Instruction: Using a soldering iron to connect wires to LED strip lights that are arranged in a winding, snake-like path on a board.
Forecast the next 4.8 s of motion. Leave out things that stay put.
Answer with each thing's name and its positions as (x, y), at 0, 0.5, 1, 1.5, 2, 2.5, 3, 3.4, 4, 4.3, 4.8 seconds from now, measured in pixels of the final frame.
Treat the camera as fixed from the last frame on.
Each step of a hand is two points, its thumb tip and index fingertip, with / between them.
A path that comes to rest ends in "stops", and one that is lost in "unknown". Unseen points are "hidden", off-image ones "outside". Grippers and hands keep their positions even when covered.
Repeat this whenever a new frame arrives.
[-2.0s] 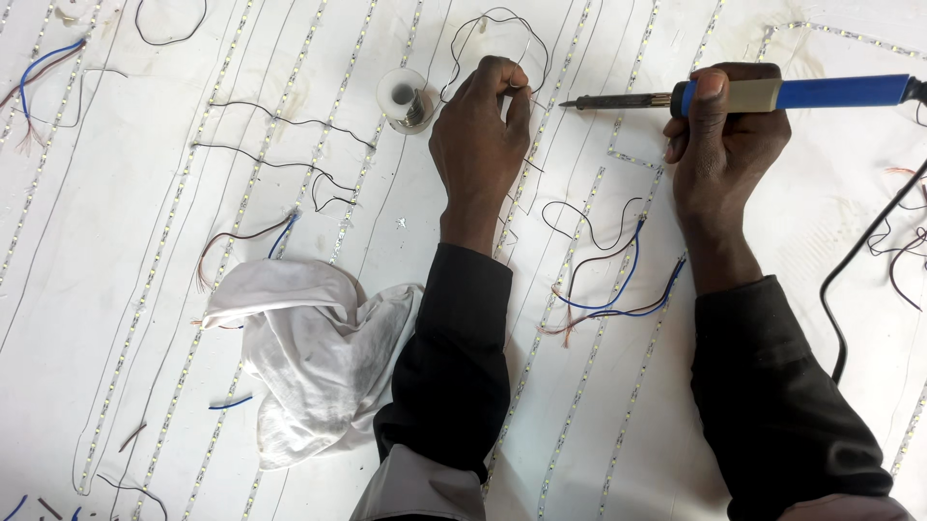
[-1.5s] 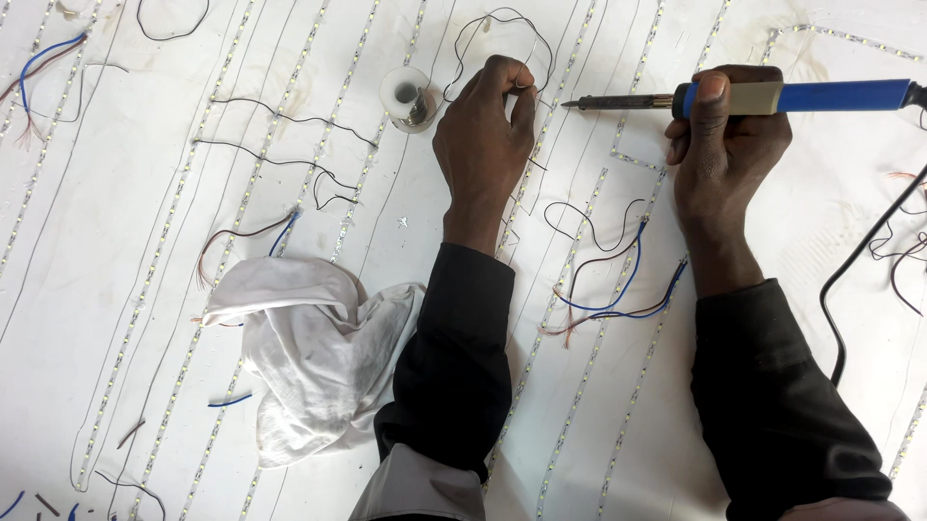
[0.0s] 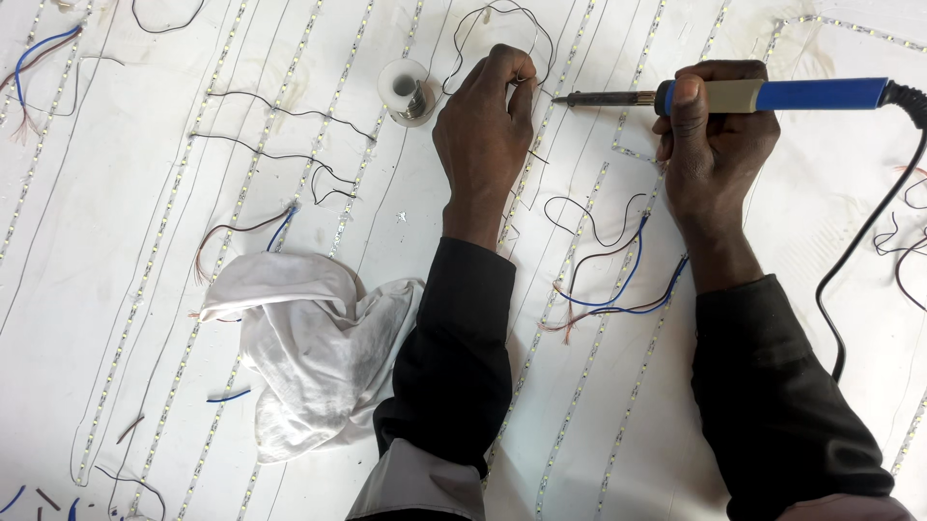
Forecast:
blue and grey soldering iron: (724, 95) (726, 93) (725, 92) (724, 92) (727, 93) (726, 93) (753, 85) (787, 90) (700, 105) (870, 147) (918, 162)
silver solder wire strand: (537, 85) (537, 85) (537, 86) (538, 86) (539, 87) (540, 88) (533, 78) (511, 73) (384, 30) (419, 38) (477, 51)
left hand: (520, 84)/(525, 83) (526, 87)/(526, 81) (521, 86)/(526, 80) (526, 87)/(527, 80) (525, 88)/(529, 83) (523, 90)/(529, 85) (520, 77)/(523, 74) (505, 72)/(508, 56) (410, 28)/(415, 22) (459, 40)/(500, 99) (655, 199)/(648, 173)
right hand: (690, 73)/(684, 93) (696, 71)/(689, 88) (694, 72)/(685, 91) (695, 70)/(686, 88) (695, 71)/(689, 90) (695, 71)/(687, 90) (745, 59)/(710, 84) (790, 60)/(726, 89) (668, 81)/(647, 103) (907, 124)/(818, 139) outside/(875, 150)

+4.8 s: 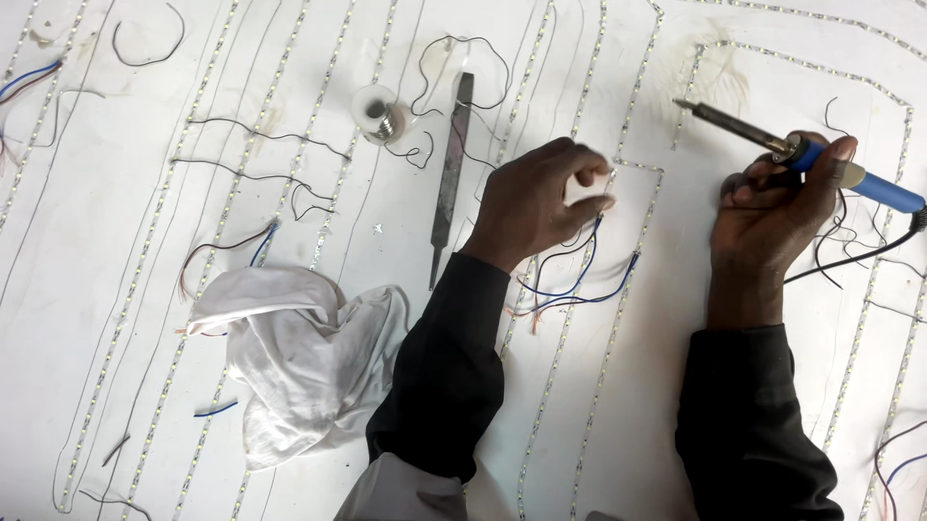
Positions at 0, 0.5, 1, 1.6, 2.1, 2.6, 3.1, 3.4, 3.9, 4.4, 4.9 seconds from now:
blue and grey soldering iron: (818, 159) (781, 155) (774, 153) (688, 162) (684, 161) (666, 166) (727, 152) (679, 161) (683, 158) (734, 152) (732, 155)
thin black wire: (561, 226) (570, 231) (575, 213) (614, 162) (614, 167) (547, 157) (615, 160) (527, 162) (534, 146) (521, 121) (526, 123)
left hand: (607, 201)/(598, 178) (582, 187)/(578, 200) (572, 166)/(591, 171) (623, 163)/(635, 153) (632, 170)/(636, 162) (621, 174)/(630, 171) (614, 155)/(611, 156) (620, 163)/(618, 161) (618, 160)/(618, 160) (594, 154)/(596, 156) (608, 151)/(600, 156)
right hand: (856, 146)/(786, 150) (797, 142)/(756, 122) (795, 146)/(759, 118) (650, 165)/(670, 154) (649, 169)/(665, 152) (653, 173)/(646, 153) (683, 154)/(713, 143) (631, 172)/(661, 152) (646, 170)/(670, 145) (695, 161)/(720, 143) (695, 160)/(718, 143)

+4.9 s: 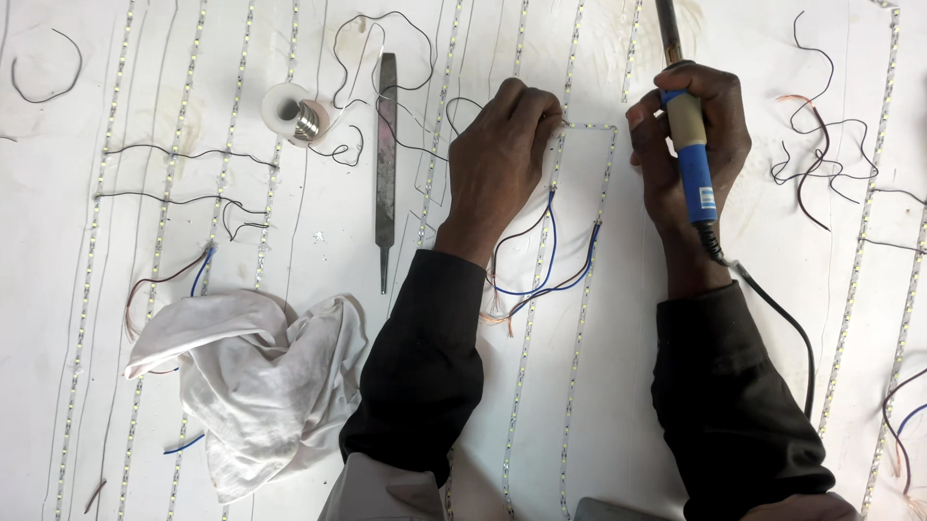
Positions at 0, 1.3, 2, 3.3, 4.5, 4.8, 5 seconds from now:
blue and grey soldering iron: (682, 101) (734, 102) (779, 99) (751, 98) (752, 100) (762, 100) (795, 104)
left hand: (555, 115)/(548, 123) (553, 122)/(541, 139) (553, 109)/(551, 117) (522, 117)/(556, 120) (511, 125)/(556, 122) stops
right hand: (643, 113)/(664, 90) (715, 74)/(677, 78) (777, 71)/(720, 66) (745, 66)/(689, 102) (746, 72)/(691, 101) (763, 76)/(705, 95) (808, 78)/(738, 98)

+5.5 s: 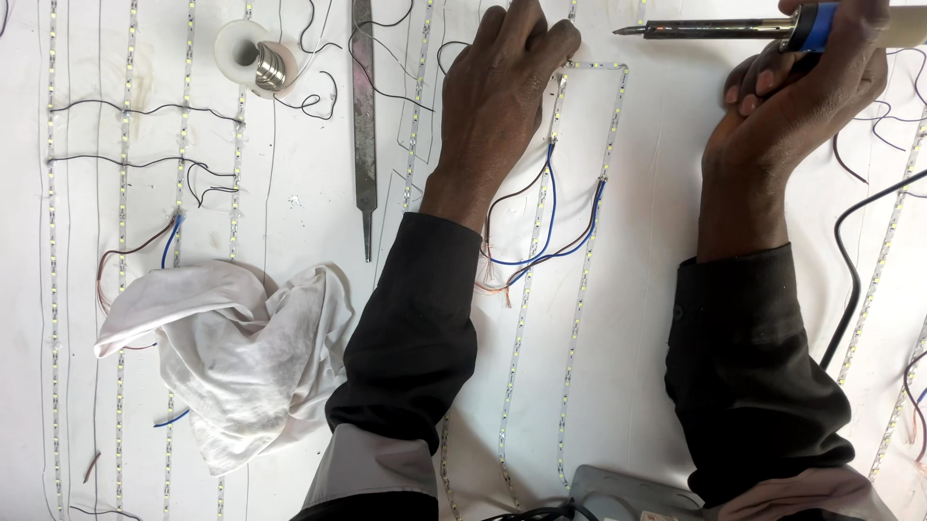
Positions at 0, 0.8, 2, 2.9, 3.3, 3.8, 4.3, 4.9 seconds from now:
blue and grey soldering iron: (844, 28) (835, 26) (642, 58) (540, 30) (532, 29) (533, 30) (528, 34) (523, 36)
thin black wire: (448, 43) (553, 50) (520, 48) (503, 34) (503, 33) (504, 34) hidden hidden
left hand: (507, 61)/(554, 62) (545, 47)/(553, 49) (482, 47)/(480, 55) (487, 36)/(487, 36) (489, 34)/(487, 39) (498, 39)/(498, 41) (498, 38)/(498, 35) (502, 38)/(504, 26)
right hand: (864, 1)/(778, 20) outside/(771, 24) (600, 52)/(611, 28) (517, 21)/outside (514, 23)/outside (511, 22)/outside (507, 37)/(494, 7) (508, 44)/(489, 13)

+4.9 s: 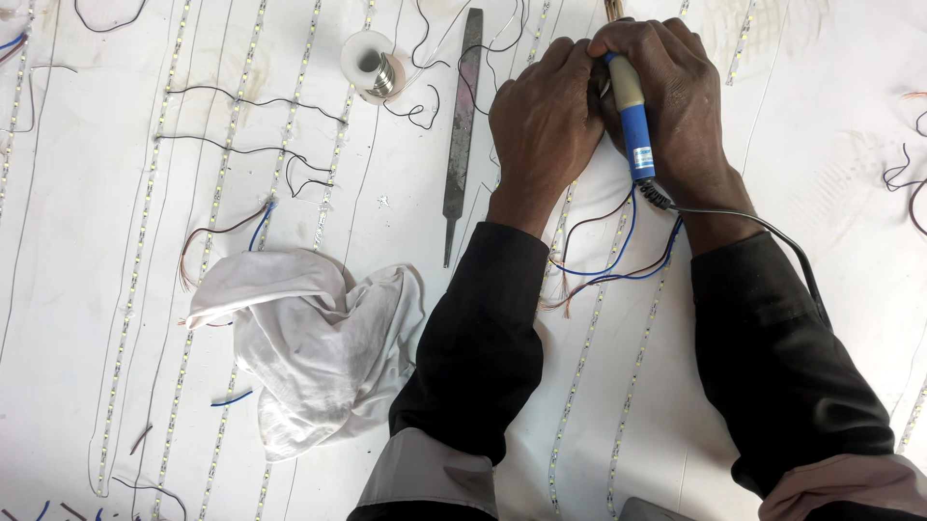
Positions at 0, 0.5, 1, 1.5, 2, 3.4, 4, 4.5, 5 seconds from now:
blue and grey soldering iron: (624, 75) (625, 74) (642, 65) (644, 63) (649, 60) (799, 61) (788, 59) (786, 60) (833, 50)
thin black wire: hidden hidden (605, 71) (607, 69) (605, 70) (638, 81) stops
left hand: (591, 74)/(594, 64) (580, 84)/(594, 66) (585, 76)/(587, 79) (593, 75)/(591, 80) (591, 77)/(587, 73) (583, 66)/(583, 78) (578, 68)/(580, 81) (576, 73)/(580, 81) (566, 75)/(578, 84)
right hand: (606, 80)/(598, 51) (609, 83)/(598, 49) (618, 54)/(612, 40) (618, 59)/(618, 33) (616, 56)/(622, 31) (790, 25)/(733, 59) (778, 23)/(725, 58) (775, 22)/(726, 57) (844, 18)/(779, 113)

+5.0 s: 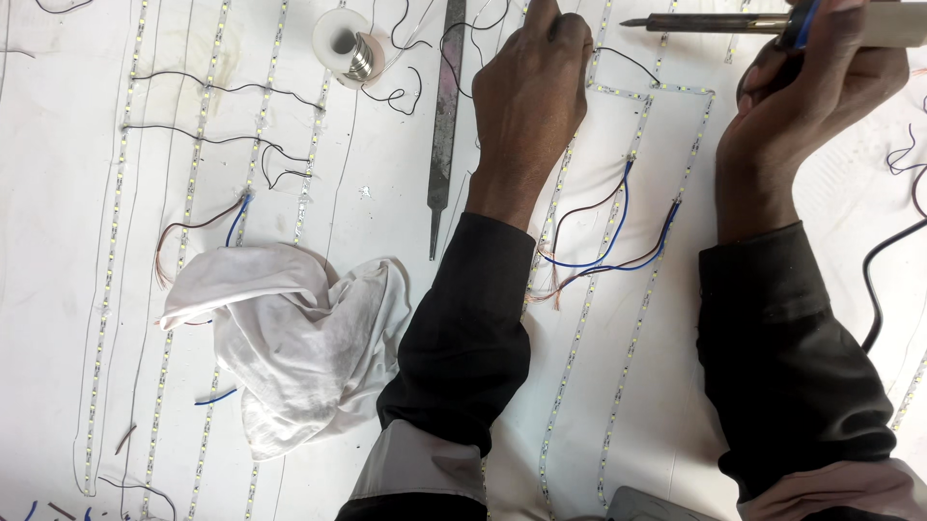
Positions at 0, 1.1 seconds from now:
right hand: outside/(780, 93) outside/(837, 59)

